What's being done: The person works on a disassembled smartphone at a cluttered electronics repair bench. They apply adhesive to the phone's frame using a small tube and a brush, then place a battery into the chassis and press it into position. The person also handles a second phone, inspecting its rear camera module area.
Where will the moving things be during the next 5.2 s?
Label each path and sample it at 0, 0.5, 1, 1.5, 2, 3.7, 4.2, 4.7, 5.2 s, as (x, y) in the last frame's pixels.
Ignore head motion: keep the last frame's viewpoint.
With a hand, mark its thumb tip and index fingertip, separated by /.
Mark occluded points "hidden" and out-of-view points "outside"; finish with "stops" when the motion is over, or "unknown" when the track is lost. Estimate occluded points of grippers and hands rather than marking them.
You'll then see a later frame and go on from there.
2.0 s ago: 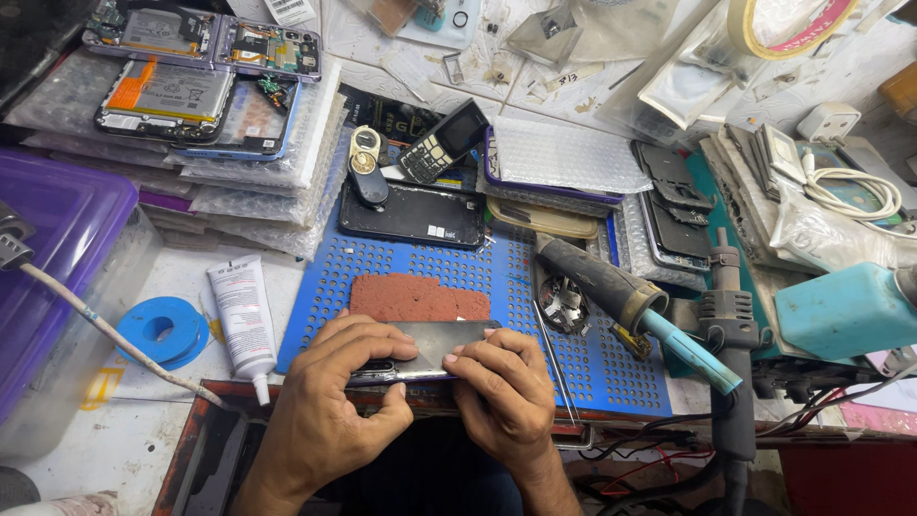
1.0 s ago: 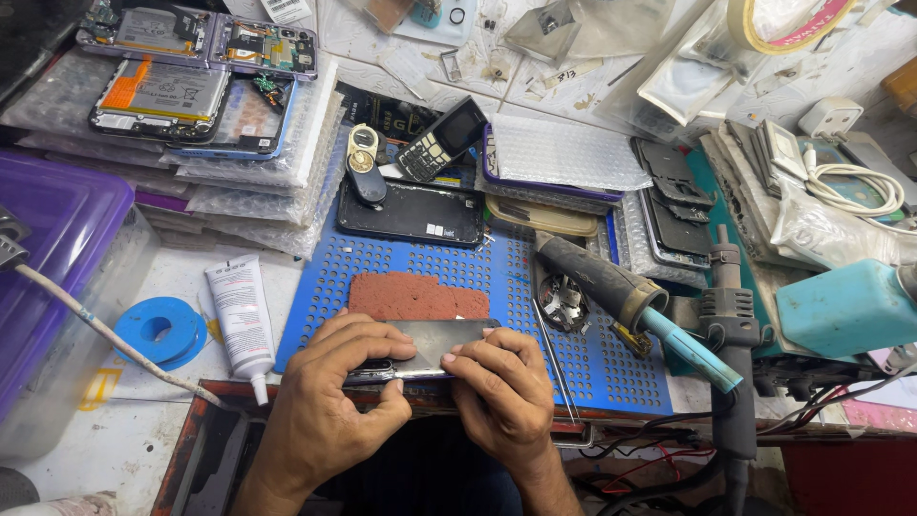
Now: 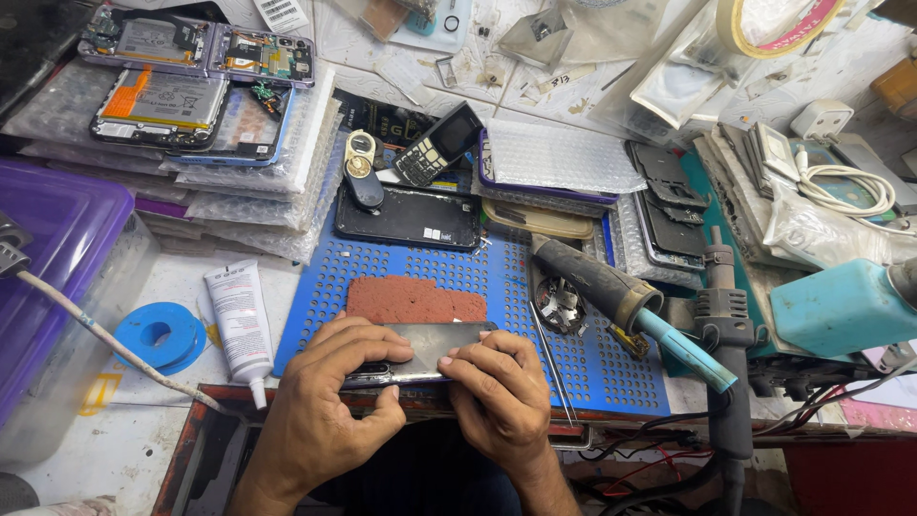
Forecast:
purple smartphone with exposed metal back: (424, 354) (424, 354) (423, 352) (424, 354) (424, 354) (433, 328) stops
left hand: (392, 391)/(402, 357) (393, 390)/(402, 356) (393, 387)/(401, 357) (394, 389)/(401, 357) (395, 385)/(403, 356) (405, 333)/(407, 313) stops
right hand: (452, 374)/(444, 360) (453, 373)/(445, 360) (453, 372)/(444, 360) (454, 374)/(444, 361) (453, 370)/(447, 359) (458, 340)/(455, 323) stops

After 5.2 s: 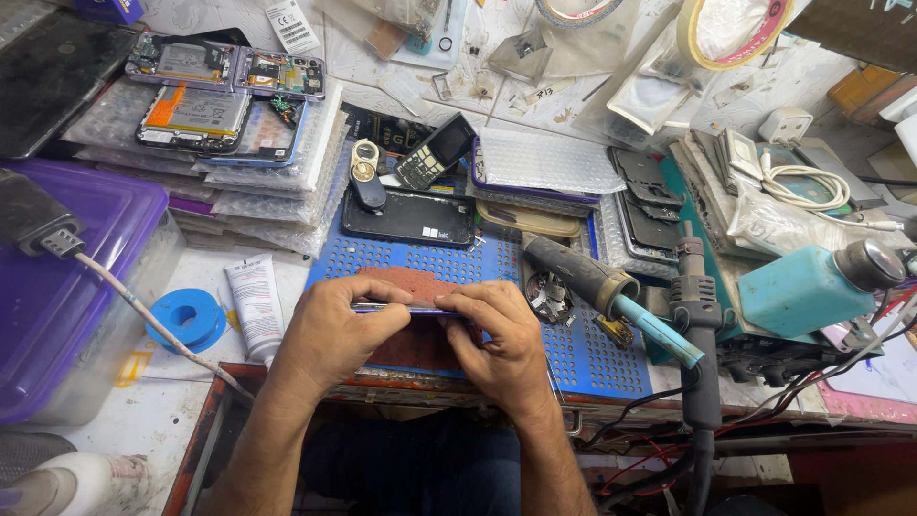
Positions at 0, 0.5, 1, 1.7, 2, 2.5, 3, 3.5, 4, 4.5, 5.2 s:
purple smartphone with exposed metal back: (423, 307) (422, 306) (421, 301) (403, 321) (400, 351) (401, 374) (401, 379) (401, 369) (420, 331) (414, 298) (440, 295)
left hand: (399, 311)/(402, 299) (400, 307)/(403, 297) (401, 304)/(395, 263) (415, 319)/(396, 273) (402, 345)/(395, 297) (393, 361)/(404, 323) (389, 360)/(406, 333) (387, 346)/(395, 307) (400, 352)/(375, 283) (408, 333)/(406, 306) (440, 341)/(447, 296)
right hand: (446, 319)/(443, 302) (445, 318)/(442, 300) (447, 315)/(446, 294) (425, 369)/(437, 337) (410, 420)/(430, 373) (395, 454)/(420, 395) (390, 461)/(417, 400) (401, 458)/(428, 389) (462, 337)/(456, 320) (461, 323)/(473, 299) (475, 335)/(478, 315)

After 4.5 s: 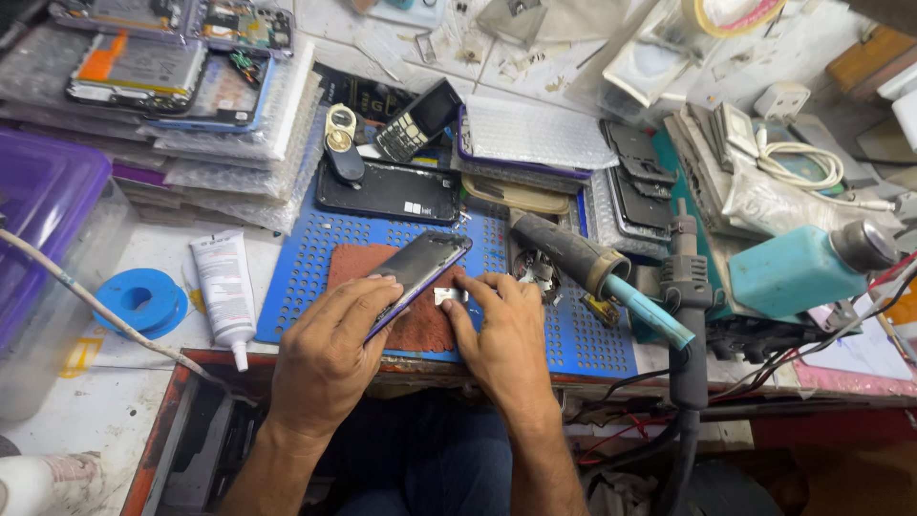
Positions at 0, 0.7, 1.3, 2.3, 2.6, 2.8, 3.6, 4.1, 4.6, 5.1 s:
purple smartphone with exposed metal back: (401, 280) (428, 276) stops
small silver razor blade piece: (450, 297) (458, 311) (452, 314) stops
left hand: (394, 317)/(393, 288) (427, 324)/(436, 277) (433, 318)/(437, 279) stops
right hand: (450, 306)/(462, 281) (462, 318)/(466, 298) (460, 321)/(460, 305) (456, 319)/(456, 305) (455, 319)/(453, 305) (456, 319)/(454, 304) (463, 319)/(455, 308) (464, 317)/(459, 302) (461, 315)/(456, 299) (460, 316)/(453, 306)

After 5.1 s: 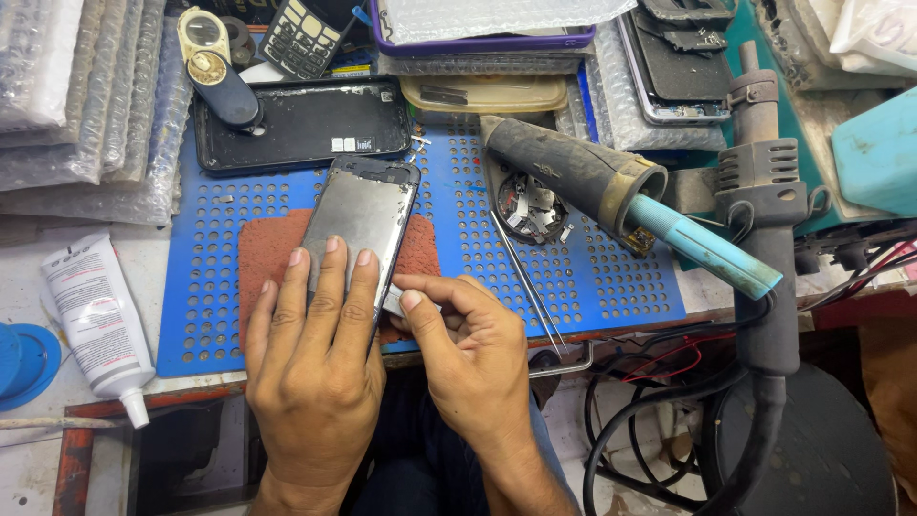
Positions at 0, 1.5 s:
purple smartphone with exposed metal back: (351, 247) (232, 337)
left hand: (375, 302)/(369, 257) (251, 362)/(231, 316)
right hand: (410, 297)/(401, 281) (274, 340)/(229, 336)

